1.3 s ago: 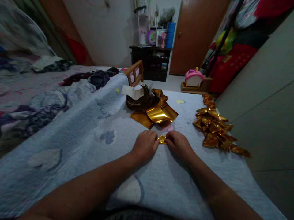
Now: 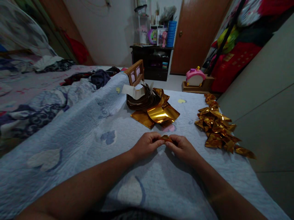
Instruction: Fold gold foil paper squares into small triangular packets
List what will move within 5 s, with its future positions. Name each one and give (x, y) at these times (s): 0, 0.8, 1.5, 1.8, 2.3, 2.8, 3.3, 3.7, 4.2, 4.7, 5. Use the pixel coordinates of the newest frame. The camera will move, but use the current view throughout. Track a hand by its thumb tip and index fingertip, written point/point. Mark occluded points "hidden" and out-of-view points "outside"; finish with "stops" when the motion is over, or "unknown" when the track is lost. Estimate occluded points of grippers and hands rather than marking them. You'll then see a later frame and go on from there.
left hand: (165, 142)/(165, 145) (165, 146)/(160, 150) (163, 143)/(158, 148) (162, 144)/(157, 149) (159, 144)/(155, 150) (159, 143)/(160, 143) (160, 141)/(162, 136) (161, 146)/(161, 145) (164, 147)/(164, 147) (161, 142)/(162, 139) (161, 143)/(161, 144)
right hand: (165, 143)/(169, 148) (165, 145)/(168, 150) (172, 144)/(176, 150) (172, 144)/(177, 150) (172, 143)/(174, 150) (172, 142)/(172, 142) (172, 140)/(174, 146) (174, 141)/(172, 144) (172, 147)/(168, 146) (169, 141)/(169, 140) (168, 140)/(167, 143)

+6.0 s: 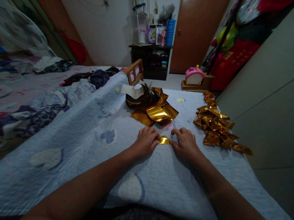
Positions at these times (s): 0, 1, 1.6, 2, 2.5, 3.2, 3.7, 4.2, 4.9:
left hand: (158, 142)/(160, 141) (162, 141)/(166, 138) (162, 138)/(163, 139) (162, 141)/(164, 140) (161, 140)/(166, 141) (162, 147)/(162, 141) (161, 147)/(159, 140) (162, 147)/(160, 141) (162, 148)/(161, 142)
right hand: (172, 140)/(171, 136) (167, 141)/(164, 140) (168, 140)/(165, 143) (169, 143)/(165, 144) (167, 142)/(169, 142) (171, 142)/(166, 143) (170, 145)/(171, 143) stops

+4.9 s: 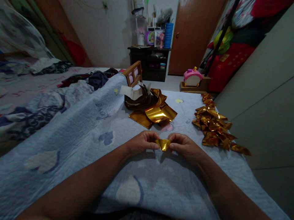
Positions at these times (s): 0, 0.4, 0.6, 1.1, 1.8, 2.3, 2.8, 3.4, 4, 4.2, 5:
small folded gold foil packet: (164, 144) (164, 145) (164, 145) (165, 147) (165, 146) (164, 146) (164, 147) (164, 145) (165, 140) (165, 140) (173, 133)
left hand: (161, 149)/(160, 143) (160, 147)/(160, 143) (160, 147)/(159, 144) (161, 149)/(160, 147) (161, 147)/(159, 145) (161, 149)/(160, 145) (161, 148)/(159, 145) (162, 146)/(160, 141) (159, 142)/(162, 144) (159, 141)/(162, 144) (158, 141)/(164, 131)
right hand: (169, 146)/(169, 145) (169, 146)/(169, 147) (169, 147)/(170, 145) (168, 148)/(171, 147) (167, 147)/(170, 145) (168, 148)/(170, 146) (168, 147)/(168, 146) (168, 143)/(169, 143) (169, 137)/(171, 137) (168, 138)/(171, 139) (177, 132)/(180, 133)

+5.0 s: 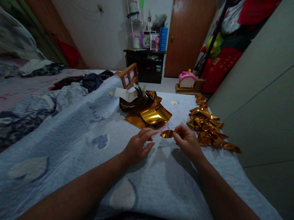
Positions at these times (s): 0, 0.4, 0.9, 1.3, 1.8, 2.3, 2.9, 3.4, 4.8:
small folded gold foil packet: (167, 134) (202, 124) (213, 125) hidden hidden hidden hidden hidden hidden
gold foil square with white back: (156, 116) (156, 116) (156, 116) (156, 116) (153, 116) (151, 119) (153, 124) (154, 128) (163, 139)
left hand: (153, 143)/(158, 132) (151, 142)/(158, 134) (152, 144)/(159, 137) (152, 143)/(158, 139) (153, 135)/(157, 128) (150, 131)/(155, 129) (152, 132)/(153, 132) (147, 132)/(150, 131) (154, 150)/(155, 152)
right hand: (171, 133)/(174, 134) (207, 121)/(208, 119) (221, 123)/(219, 121) (211, 121)/(210, 118) (175, 133)/(172, 133) (174, 133)/(171, 134) (168, 135)/(164, 128) (167, 138)/(162, 129) (168, 133)/(169, 133)

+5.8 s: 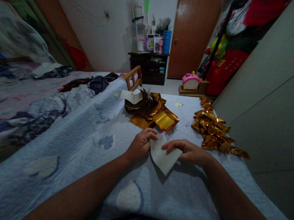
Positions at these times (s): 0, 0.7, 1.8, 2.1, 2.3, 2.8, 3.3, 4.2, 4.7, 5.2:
left hand: (148, 143)/(158, 141) (155, 144)/(161, 147) (160, 148)/(161, 149) (162, 149)/(163, 146) (163, 147)/(161, 146) (161, 144)/(160, 148) (161, 145)/(161, 148) (161, 144)/(160, 146) (160, 142)/(160, 145) (159, 141)/(158, 145)
right hand: (174, 161)/(168, 154) (169, 155)/(166, 157) (167, 148)/(165, 141) (167, 145)/(167, 149) (168, 143)/(169, 147) (168, 143)/(171, 147) (168, 143)/(170, 147) (168, 142)/(171, 147) (169, 142)/(171, 147) (170, 141)/(171, 144)

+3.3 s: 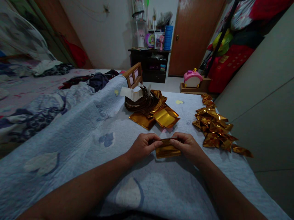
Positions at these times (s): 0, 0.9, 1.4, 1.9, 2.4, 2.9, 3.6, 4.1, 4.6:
left hand: (162, 143)/(161, 146) (161, 141)/(160, 144) (161, 140)/(160, 143) (160, 139)/(159, 143) (159, 138)/(159, 142) (157, 140)/(158, 143) (159, 141)/(160, 144) (162, 149)/(162, 148) (164, 155)/(161, 148)
right hand: (168, 141)/(170, 145) (169, 140)/(171, 145) (169, 140)/(172, 145) (171, 139)/(172, 142) (171, 137)/(171, 141) (169, 139)/(169, 142) (169, 139)/(170, 142) (170, 140)/(167, 142) (163, 147)/(166, 143)

